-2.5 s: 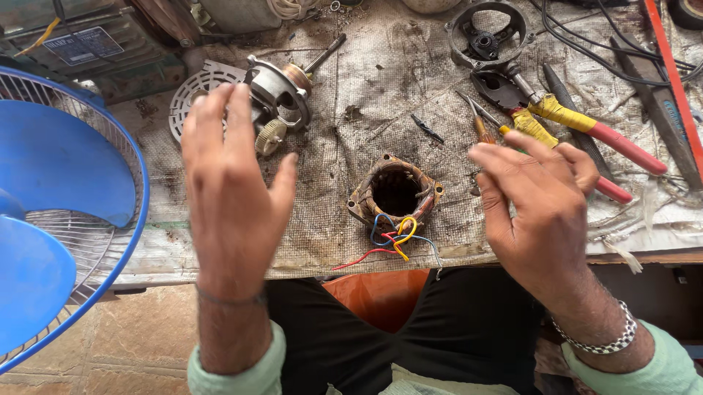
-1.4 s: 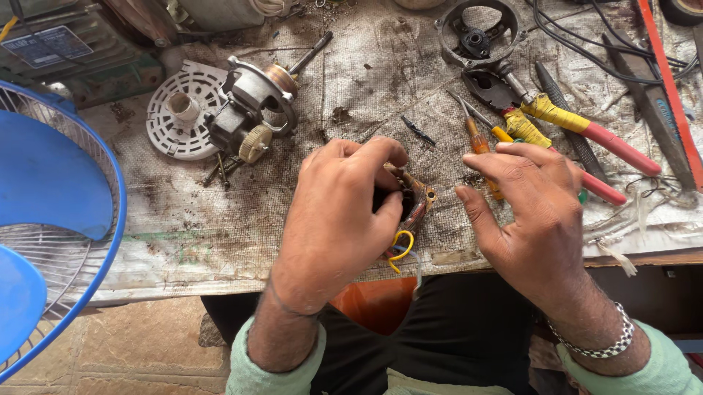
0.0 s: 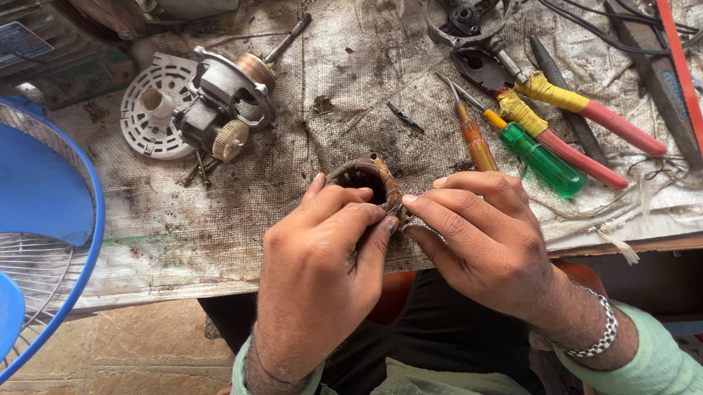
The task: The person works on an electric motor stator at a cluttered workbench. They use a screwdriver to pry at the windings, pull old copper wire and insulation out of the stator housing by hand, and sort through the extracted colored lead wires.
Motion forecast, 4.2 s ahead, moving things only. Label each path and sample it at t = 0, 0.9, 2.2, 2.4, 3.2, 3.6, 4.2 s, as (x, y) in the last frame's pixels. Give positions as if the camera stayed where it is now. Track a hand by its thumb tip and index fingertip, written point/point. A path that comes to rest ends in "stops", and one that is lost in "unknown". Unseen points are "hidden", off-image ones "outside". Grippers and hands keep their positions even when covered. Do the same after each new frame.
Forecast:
left hand: (391, 223)/(380, 212) (391, 230)/(385, 208) (391, 226)/(383, 220) (390, 221)/(377, 223) (394, 224)/(391, 202) (396, 217)/(385, 203) (385, 224)/(379, 203)

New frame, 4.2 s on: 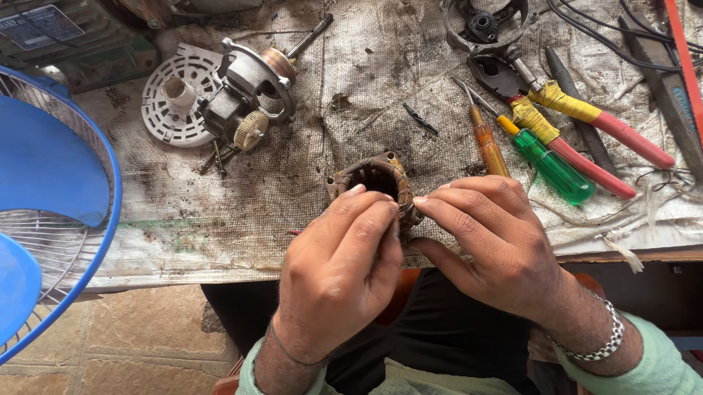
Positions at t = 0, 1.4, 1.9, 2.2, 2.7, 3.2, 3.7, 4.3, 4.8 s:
motor stator with colored lead wires: (372, 189) (382, 189) (381, 190) (381, 188) (379, 188) (375, 186) (373, 185) (381, 181) (390, 185)
left hand: (396, 222)/(391, 201) (403, 236)/(402, 214) (412, 231)/(402, 211) (417, 232)/(405, 220) (403, 223)/(396, 210) (391, 214)/(388, 218) (392, 213)/(390, 199) (395, 210)/(398, 206) (398, 264)/(403, 181)
right hand: (421, 243)/(422, 201) (424, 224)/(430, 214) (445, 222)/(455, 218) (427, 216)/(439, 202) (424, 215)/(432, 197) (429, 205)/(426, 191) (422, 207)/(423, 192) (428, 210)/(439, 191) (430, 203)/(445, 189)

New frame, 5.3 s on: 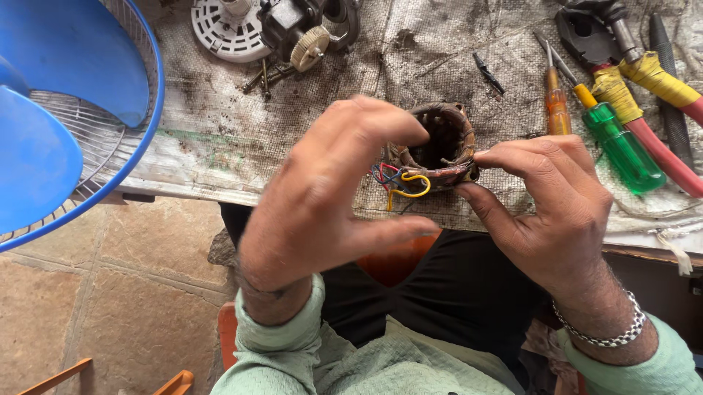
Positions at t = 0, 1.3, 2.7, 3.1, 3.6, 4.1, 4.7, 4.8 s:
left hand: (434, 230)/(418, 133) (445, 156)/(446, 129) (457, 177)/(445, 136) (453, 173)/(460, 142) (467, 158)/(458, 154) (462, 165)/(458, 153) stops
right hand: (457, 186)/(484, 155) (458, 185)/(479, 155) (471, 178)/(475, 156) (476, 170)/(478, 157) (482, 165)/(481, 157) (478, 164)/(485, 152) (493, 159)/(499, 135) (484, 162)/(488, 148)

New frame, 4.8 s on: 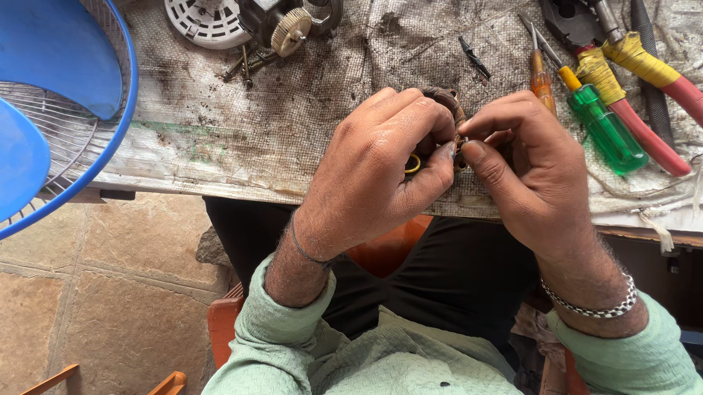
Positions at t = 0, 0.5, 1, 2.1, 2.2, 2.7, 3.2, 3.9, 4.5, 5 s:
left hand: (447, 151)/(442, 142) (454, 147)/(439, 143) (455, 153)/(442, 131) (433, 156)/(432, 137) (435, 155)/(431, 136) (434, 154)/(429, 138) (438, 155)/(432, 144) (432, 168)/(428, 150) (422, 173)/(428, 162) (431, 174)/(452, 171)
right hand: (472, 149)/(475, 134) (513, 125)/(509, 122) (508, 153)/(544, 140) (446, 166)/(470, 145) (446, 165)/(466, 148) (439, 167)/(468, 147) (445, 163)/(466, 154) (440, 178)/(465, 168) (439, 181)/(456, 179) (463, 168)/(471, 154)

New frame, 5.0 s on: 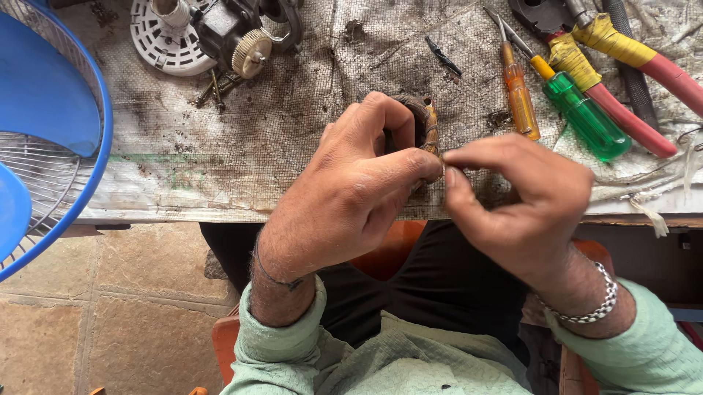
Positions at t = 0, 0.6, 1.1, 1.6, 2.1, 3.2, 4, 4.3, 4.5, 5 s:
left hand: (416, 177)/(435, 173) (395, 181)/(431, 176) (411, 189)/(425, 176) (422, 199)/(426, 173) (426, 195)/(426, 177) (414, 188)/(408, 171) (417, 188)/(408, 170) (415, 185)/(402, 175) (413, 184)/(406, 174) (416, 189)/(407, 169)
right hand: (447, 167)/(454, 153) (440, 169)/(454, 158) (449, 170)/(455, 147) (470, 153)/(472, 140) (475, 154)/(492, 132) (431, 181)/(446, 173) (429, 175)/(440, 165) (436, 180)/(446, 174) (427, 175)/(442, 164) (422, 179)/(441, 165)

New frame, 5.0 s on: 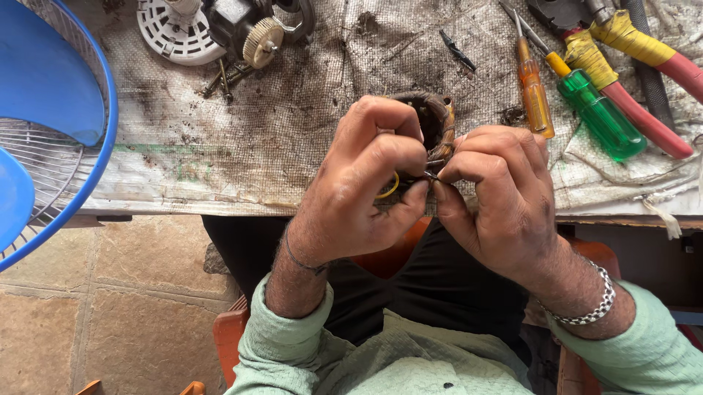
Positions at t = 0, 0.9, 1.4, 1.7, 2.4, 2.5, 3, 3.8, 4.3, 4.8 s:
motor stator with colored lead wires: (415, 131) (399, 139) (401, 141) (405, 140) (405, 134) (405, 134) (406, 135) (408, 144) stops
left hand: (424, 186)/(417, 165) (417, 192)/(425, 183) (410, 188)/(403, 176) (416, 191)/(413, 176) (411, 180)/(416, 172) (414, 177)/(418, 173) (410, 169)/(416, 169) (407, 204)/(405, 196) (393, 197)/(417, 186) (399, 202)/(411, 185)
right hand: (430, 176)/(449, 163) (437, 183)/(452, 163) (430, 185)/(445, 174) (427, 185)/(450, 168) (433, 182)/(438, 159) (437, 183)/(441, 157) (446, 180)/(444, 166) (422, 207)/(426, 200) (417, 207)/(422, 198) (426, 208)/(443, 202)

